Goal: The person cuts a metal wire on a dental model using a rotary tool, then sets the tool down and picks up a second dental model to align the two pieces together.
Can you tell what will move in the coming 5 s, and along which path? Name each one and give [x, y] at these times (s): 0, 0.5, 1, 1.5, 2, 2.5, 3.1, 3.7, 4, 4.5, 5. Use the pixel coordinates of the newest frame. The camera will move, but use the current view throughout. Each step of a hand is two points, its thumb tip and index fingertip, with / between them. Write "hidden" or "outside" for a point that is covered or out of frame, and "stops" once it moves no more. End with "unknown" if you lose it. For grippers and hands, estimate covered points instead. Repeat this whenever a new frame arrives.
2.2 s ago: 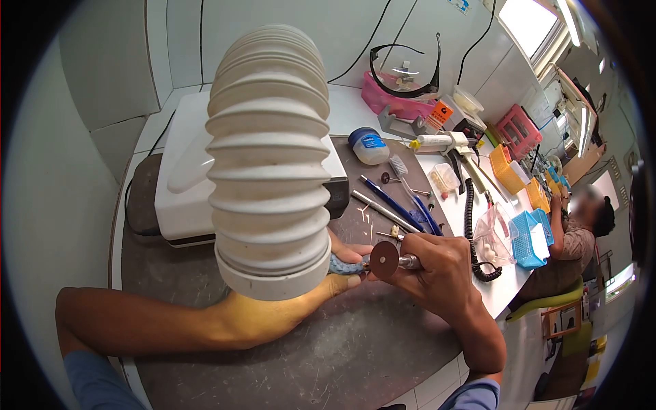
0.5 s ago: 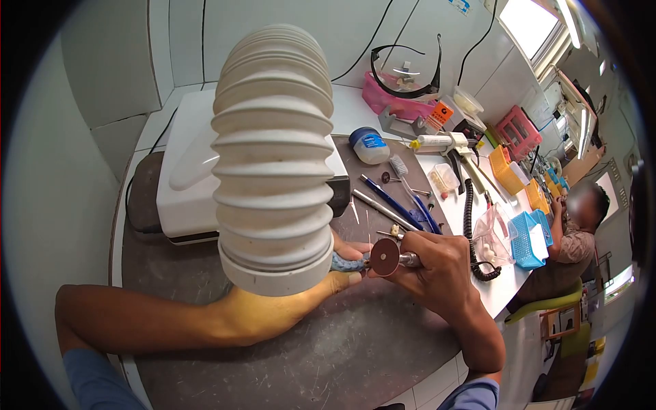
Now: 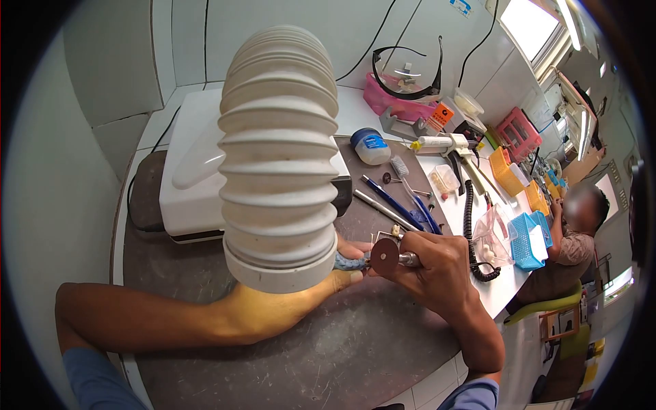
rotary tool with brown cutting disc: [407, 259] [407, 259] [405, 260] [422, 260] [410, 270] stops
left hand: [354, 278]/[351, 256] [354, 279]/[351, 257] [354, 279]/[351, 257] [352, 263]/[348, 228] [361, 265]/[356, 211] [352, 271]/[359, 212] [359, 273]/[363, 218] stops
right hand: [372, 272]/[409, 262] [373, 272]/[410, 263] [372, 272]/[409, 262] [376, 286]/[425, 266] [369, 306]/[422, 275] [369, 303]/[417, 273] stops

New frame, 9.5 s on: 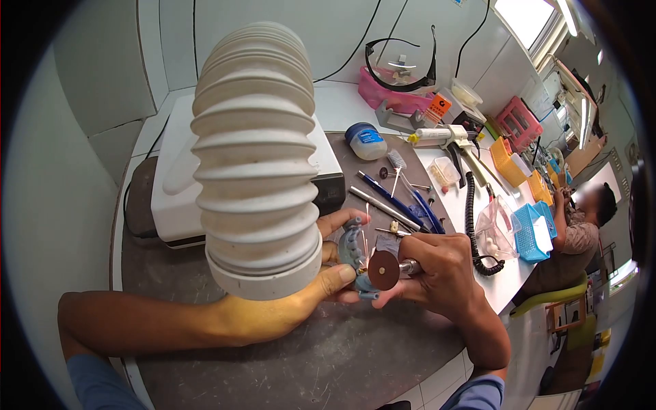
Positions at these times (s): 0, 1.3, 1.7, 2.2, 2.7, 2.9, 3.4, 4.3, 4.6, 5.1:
blue-gray dental arch model: [352, 257] [352, 256] [352, 256] [352, 257] [352, 258] [353, 258] [352, 258] [345, 269] stops
rotary tool with brown cutting disc: [407, 268] [408, 265] [409, 265] [408, 268] [408, 268] [408, 267] [409, 267] [418, 249] [413, 256] [403, 263]

